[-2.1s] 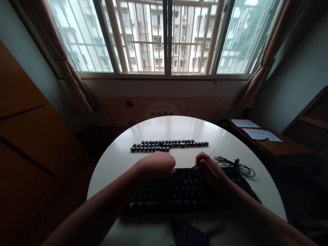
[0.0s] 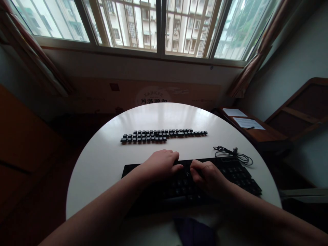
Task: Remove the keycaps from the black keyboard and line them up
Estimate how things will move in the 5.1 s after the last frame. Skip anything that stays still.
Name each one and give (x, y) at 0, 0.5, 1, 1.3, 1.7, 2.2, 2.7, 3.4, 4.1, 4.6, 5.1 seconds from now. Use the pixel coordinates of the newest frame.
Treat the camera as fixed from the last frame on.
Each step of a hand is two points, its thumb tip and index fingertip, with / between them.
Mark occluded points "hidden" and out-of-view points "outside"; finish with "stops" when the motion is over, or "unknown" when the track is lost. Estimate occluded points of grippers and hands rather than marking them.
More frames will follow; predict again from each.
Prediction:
wire keycap puller: (196, 170) (205, 162) (210, 163) (219, 158) (200, 163) hidden hidden hidden hidden (204, 163) (207, 166)
black keycap: hidden (188, 160) (189, 159) (187, 156) (184, 153) (181, 148) (176, 145) (169, 138) stops
left hand: (182, 168)/(175, 164) (188, 166)/(186, 161) (188, 165)/(189, 161) (185, 161)/(186, 160) (184, 158)/(182, 158) (180, 154)/(181, 152) (174, 160)/(168, 163) stops
right hand: (190, 170)/(196, 179) (198, 158)/(199, 164) (204, 158)/(205, 168) (225, 150)/(214, 160) (191, 160)/(183, 154) (183, 153)/(180, 148) (178, 148)/(176, 146) (170, 141)/(168, 140) (175, 133)/(174, 136) (201, 163)/(198, 162) (204, 160)/(204, 166)

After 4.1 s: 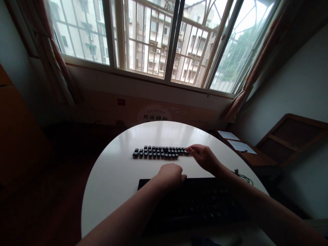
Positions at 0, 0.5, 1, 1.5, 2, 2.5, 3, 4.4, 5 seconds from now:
wire keycap puller: hidden (215, 179) (217, 183) (216, 187) (222, 184) (218, 188) (218, 190) hidden hidden
black keycap: hidden hidden hidden hidden (206, 185) (198, 180) (200, 177) (190, 159) (181, 157)
left hand: (186, 177)/(179, 179) (187, 175)/(179, 179) (187, 175)/(178, 180) (187, 175)/(179, 180) (186, 175)/(179, 179) (200, 186)/(199, 180) (200, 182)/(203, 182) (193, 177)/(189, 178) (188, 183)/(184, 183)
right hand: (188, 149)/(186, 152) (214, 179)/(210, 178) (214, 177)/(214, 182) (212, 182)/(212, 190) (218, 175)/(219, 181) (215, 187)/(212, 193) (215, 191)/(212, 196) (192, 161)/(190, 160) (183, 159)/(181, 158)

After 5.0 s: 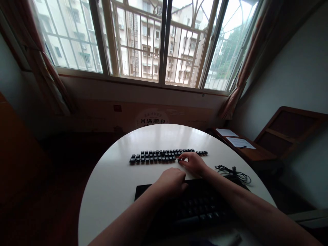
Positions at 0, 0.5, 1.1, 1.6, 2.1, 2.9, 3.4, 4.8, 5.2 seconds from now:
wire keycap puller: hidden hidden (219, 158) (219, 186) (218, 184) (224, 179) (216, 192) hidden hidden
black keycap: hidden hidden hidden hidden hidden (211, 181) (198, 181) (198, 181) (199, 184)
left hand: (186, 186)/(183, 186) (186, 186)/(182, 185) (188, 181)/(182, 180) (185, 170)/(178, 177) (188, 170)/(179, 177) (191, 172)/(181, 179) (200, 182)/(192, 187) (197, 183)/(191, 189) (199, 188)/(193, 192)
right hand: (181, 162)/(179, 160) (181, 159)/(177, 158) (225, 146)/(207, 158) (215, 177)/(214, 180) (215, 177)/(215, 182) (224, 172)/(223, 176) (213, 195)/(209, 197) (213, 192)/(206, 193) (205, 194)/(201, 187)

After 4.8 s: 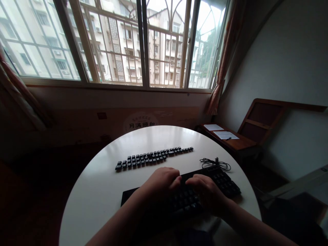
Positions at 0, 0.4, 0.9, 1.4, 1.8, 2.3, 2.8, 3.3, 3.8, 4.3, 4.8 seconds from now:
black keycap: (181, 178) (181, 180) (183, 181) (178, 154) (170, 158) (169, 161) (170, 160) (168, 158) stops
left hand: (180, 180)/(175, 186) (182, 184)/(177, 189) (183, 185)/(180, 189) (180, 183)/(173, 188) (178, 184)/(172, 190) stops
right hand: (193, 186)/(188, 187) (187, 188)/(183, 183) (187, 187)/(184, 184) (180, 157)/(180, 153) (171, 160)/(170, 158) (171, 161)/(169, 158) (171, 159)/(169, 159) (171, 160)/(167, 157) (170, 161)/(166, 157) (172, 152)/(170, 154) (216, 134)/(195, 148)

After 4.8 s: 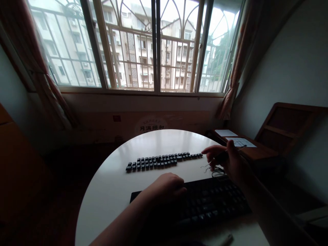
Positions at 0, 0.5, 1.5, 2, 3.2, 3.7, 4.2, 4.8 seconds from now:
wire keycap puller: (219, 159) (217, 184) (213, 185) (211, 188) (208, 197) (206, 200) (205, 201) (212, 192)
left hand: (184, 192)/(180, 195) (184, 185)/(181, 185) (184, 187)/(182, 188) (184, 187)/(182, 187) (190, 192)/(188, 186) (190, 190)/(187, 189) (188, 189)/(186, 189) (186, 189)/(183, 188)
right hand: (227, 142)/(204, 154) (214, 173)/(212, 183) (210, 175)/(210, 185) (205, 181)/(203, 187) (204, 197)/(203, 202) (202, 202)/(201, 204) (202, 200)/(201, 207) (208, 191)/(207, 197)

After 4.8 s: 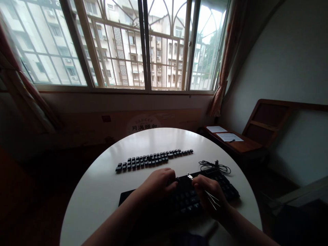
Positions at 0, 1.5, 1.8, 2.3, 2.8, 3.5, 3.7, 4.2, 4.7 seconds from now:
wire keycap puller: (199, 186) (197, 197) (197, 198) (197, 200) (194, 204) (194, 206) (194, 205) (194, 205) (192, 207)
left hand: (175, 185)/(173, 185) (177, 189)/(174, 189) (177, 189)/(174, 189) stops
right hand: (196, 185)/(195, 192) (190, 191)/(184, 186) (189, 190)/(183, 187) (189, 195)/(183, 188) (187, 198)/(180, 192) (186, 201)/(181, 196) (186, 202)/(183, 202) (187, 201)/(183, 201) (186, 205)/(185, 206)

